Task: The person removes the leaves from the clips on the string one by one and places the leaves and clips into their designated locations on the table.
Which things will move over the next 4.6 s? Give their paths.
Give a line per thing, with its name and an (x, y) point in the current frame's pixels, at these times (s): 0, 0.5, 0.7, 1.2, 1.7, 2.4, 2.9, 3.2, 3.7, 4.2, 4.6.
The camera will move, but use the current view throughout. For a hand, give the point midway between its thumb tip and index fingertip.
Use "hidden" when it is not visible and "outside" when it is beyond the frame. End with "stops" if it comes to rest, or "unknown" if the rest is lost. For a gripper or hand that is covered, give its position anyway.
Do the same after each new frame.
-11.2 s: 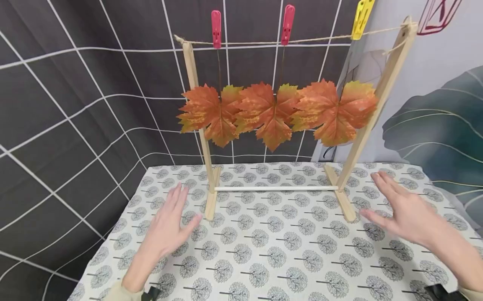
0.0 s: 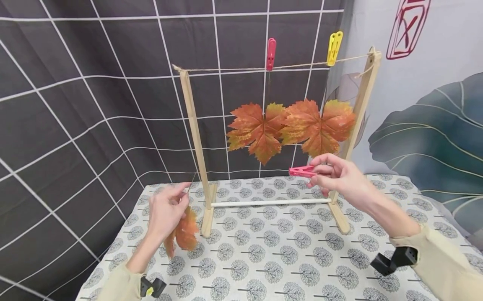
orange maple leaf: (184, 232) (182, 239) (181, 244) (175, 259) (177, 265) (179, 270) (177, 273) (172, 266) stops
pink clothespin: (303, 172) (317, 192) (323, 199) (329, 217) (336, 233) (340, 240) (341, 243) (340, 246) (339, 250) stops
left hand: (190, 190) (191, 202) (191, 206) (195, 219) (200, 225) (207, 235) (209, 240) (211, 242) (213, 245) (213, 248) (214, 253)
right hand: (315, 174) (329, 195) (335, 203) (343, 222) (350, 236) (353, 244) (353, 248) (351, 251) (350, 254) (350, 257) (349, 258)

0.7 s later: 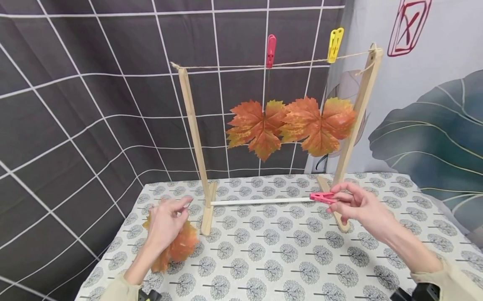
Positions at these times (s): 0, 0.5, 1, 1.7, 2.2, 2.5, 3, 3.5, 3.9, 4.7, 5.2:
orange maple leaf: (179, 245) (173, 261) (176, 266) (177, 271) (176, 274) (171, 267) (170, 265) (169, 265) (169, 266) (170, 266) (184, 266)
pink clothespin: (323, 197) (330, 216) (337, 231) (340, 239) (341, 242) (340, 244) (339, 248) (339, 250) (339, 251) stops
left hand: (191, 205) (195, 218) (199, 224) (207, 234) (209, 239) (211, 241) (213, 243) (213, 247) (214, 252) (213, 251) (218, 240)
right hand: (335, 202) (343, 220) (350, 235) (353, 242) (353, 247) (351, 249) (350, 253) (350, 255) (349, 257) (349, 256) (350, 244)

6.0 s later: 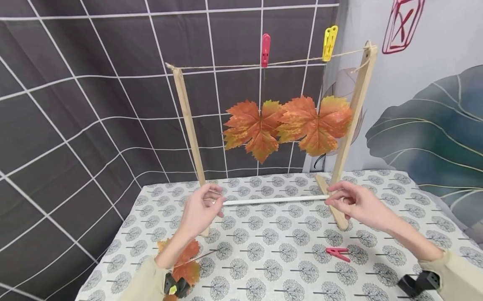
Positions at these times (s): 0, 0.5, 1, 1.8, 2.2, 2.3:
left hand: (227, 197) (238, 173) (244, 150) (252, 115) (251, 105) (252, 104)
right hand: (333, 200) (318, 177) (315, 136) (305, 92) (301, 73) (299, 67)

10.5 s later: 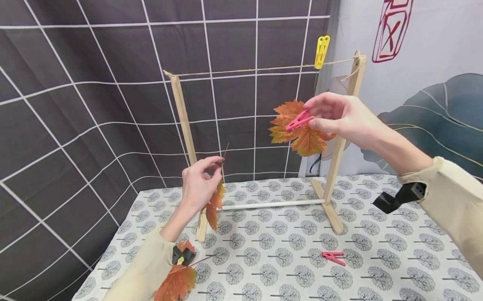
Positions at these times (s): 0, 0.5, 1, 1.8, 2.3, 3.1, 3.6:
orange maple leaf: (214, 205) (209, 213) (204, 223) (190, 245) (183, 254) (177, 262) (174, 264)
pink clothespin: (300, 120) (310, 142) (321, 165) (332, 191) (339, 209) (344, 227) (342, 235)
left hand: (224, 165) (220, 173) (217, 183) (213, 199) (205, 210) (199, 222) (196, 228)
right hand: (311, 116) (322, 139) (334, 164) (345, 193) (350, 212) (354, 228) (351, 236)

